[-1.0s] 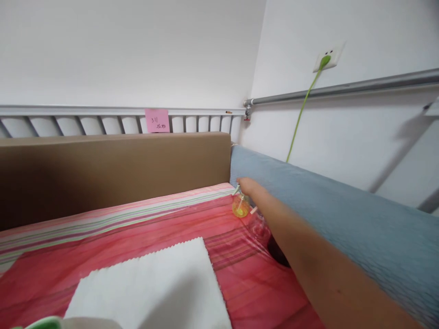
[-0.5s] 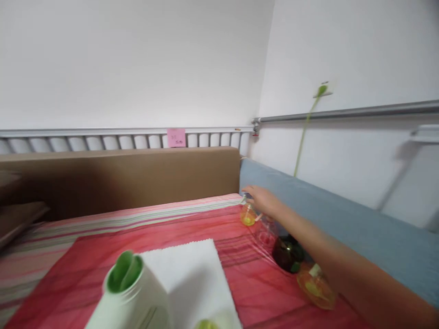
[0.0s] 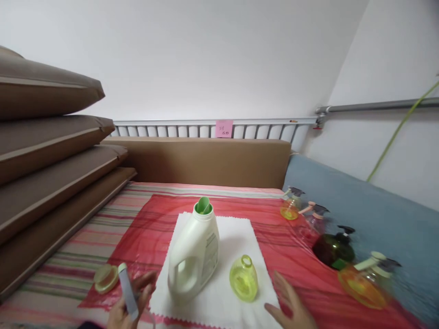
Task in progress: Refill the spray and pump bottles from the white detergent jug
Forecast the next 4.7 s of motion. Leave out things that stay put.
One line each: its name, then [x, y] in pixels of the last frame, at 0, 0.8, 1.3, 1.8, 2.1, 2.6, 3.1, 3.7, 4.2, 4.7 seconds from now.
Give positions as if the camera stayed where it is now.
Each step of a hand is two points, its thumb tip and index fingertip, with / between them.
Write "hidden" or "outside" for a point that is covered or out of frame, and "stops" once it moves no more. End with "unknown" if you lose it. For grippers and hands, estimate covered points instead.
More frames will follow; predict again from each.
white detergent jug: [194, 253] [197, 254] [203, 269] [207, 267] [207, 269] [207, 269] [208, 268] [207, 268] [208, 267] [196, 272]
yellow-green ribbed spray bottle: [244, 279] [243, 269] [276, 245] [272, 220] [271, 216] [268, 215] [267, 213] [261, 208] [250, 207] [263, 217]
gray and pale green trigger spray head: [128, 291] [168, 260] [168, 265] [172, 264] [175, 264] [176, 264] [177, 262] [176, 262] [176, 264] [162, 267]
left hand: [155, 282]/[155, 272] [182, 264]/[178, 244] [183, 280]/[184, 254] [184, 277]/[185, 249] [185, 277]/[188, 249] [185, 276]/[189, 248] [184, 274]/[189, 246] [185, 274]/[190, 247] [183, 278]/[188, 248] [173, 278]/[176, 251]
right hand: [271, 299]/[273, 273] [240, 277]/[250, 256] [276, 260]/[279, 229] [289, 232]/[268, 205] [291, 227]/[266, 202] [292, 223]/[262, 203] [296, 217]/[259, 201] [287, 207]/[250, 201] [265, 211]/[240, 205] [271, 232]/[258, 202]

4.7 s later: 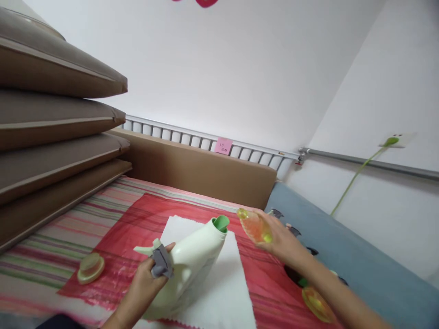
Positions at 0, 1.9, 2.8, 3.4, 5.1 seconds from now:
white detergent jug: [190, 268] [181, 255] stops
yellow-green ribbed spray bottle: [254, 227] [241, 287] [239, 285] [241, 287] [241, 289]
gray and pale green trigger spray head: [159, 259] [299, 328] [274, 248] [251, 266] [251, 270]
left hand: [169, 270]/[173, 246] outside/[248, 315] [244, 307]/[237, 273] [247, 311]/[239, 275] [246, 312]/[238, 274]
right hand: [260, 240]/[252, 214] [301, 325]/[284, 311] [274, 248]/[269, 254] [249, 278]/[247, 263] [260, 277]/[241, 253]

